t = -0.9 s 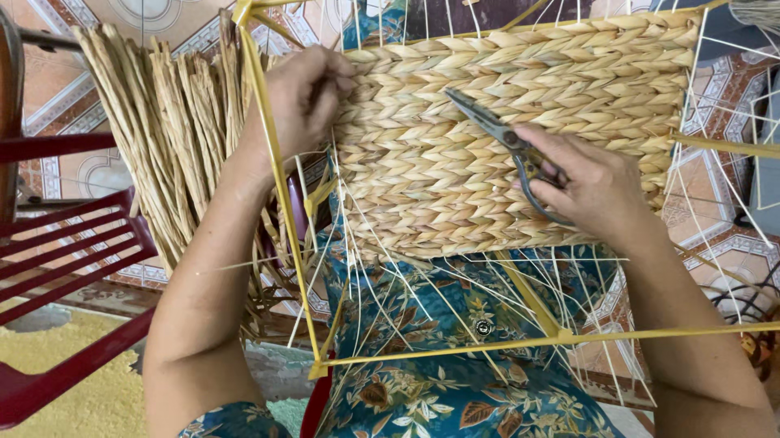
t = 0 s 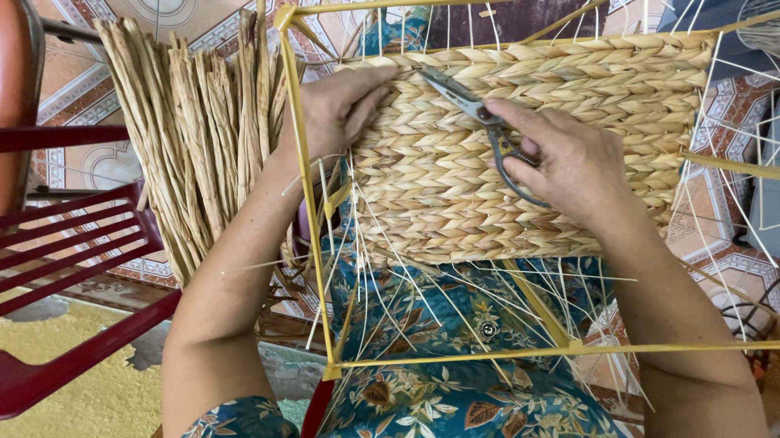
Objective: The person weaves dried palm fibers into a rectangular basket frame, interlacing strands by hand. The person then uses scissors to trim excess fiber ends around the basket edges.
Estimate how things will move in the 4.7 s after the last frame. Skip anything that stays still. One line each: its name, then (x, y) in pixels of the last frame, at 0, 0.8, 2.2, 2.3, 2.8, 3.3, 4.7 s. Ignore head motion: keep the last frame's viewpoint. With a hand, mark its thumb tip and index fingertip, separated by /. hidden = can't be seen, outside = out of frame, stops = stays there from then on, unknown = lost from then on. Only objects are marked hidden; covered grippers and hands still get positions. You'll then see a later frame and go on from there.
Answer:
dark metal scissors: (490, 118) (495, 145) (490, 120) (486, 120) (489, 109) (488, 121) (512, 101)
left hand: (389, 92)/(392, 69) (368, 97)/(367, 95) (384, 106)/(387, 104) (383, 107)/(388, 104) (385, 109)/(386, 95) (395, 100)/(385, 78) (412, 65)/(380, 49)
right hand: (504, 162)/(494, 103) (515, 192)/(504, 133) (520, 166)/(485, 109) (518, 164)/(483, 109) (523, 140)/(490, 103) (525, 149)/(494, 113) (551, 138)/(528, 92)

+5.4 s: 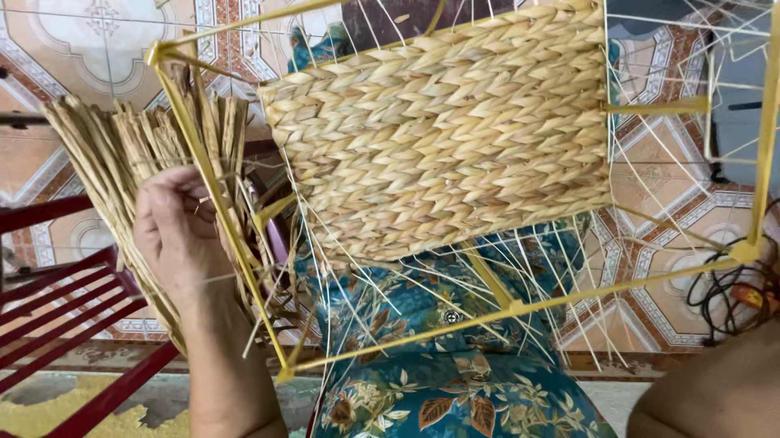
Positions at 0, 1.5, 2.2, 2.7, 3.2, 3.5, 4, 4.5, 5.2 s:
yellow wire basket frame with woven base: (448, 134) outside outside outside (430, 26) (427, 35) (435, 61) (430, 50) (430, 50)
dark metal scissors: hidden outside (769, 152) (752, 145) (652, 158) (609, 164) (693, 199) outside outside
left hand: (164, 191)/(194, 183) (159, 39)/outside (225, 76)/outside (240, 124)/(148, 47) (242, 120)/(191, 20) (257, 88)/(232, 10) (250, 58)/(217, 4) (222, 111)/(223, 97) (225, 81)/(223, 65)
right hand: (672, 203)/(690, 152) outside (778, 130)/outside (714, 129)/(758, 117) (611, 165)/(649, 136) (578, 168)/(611, 141) (627, 191)/(685, 167) (485, 19)/outside (471, 36)/outside

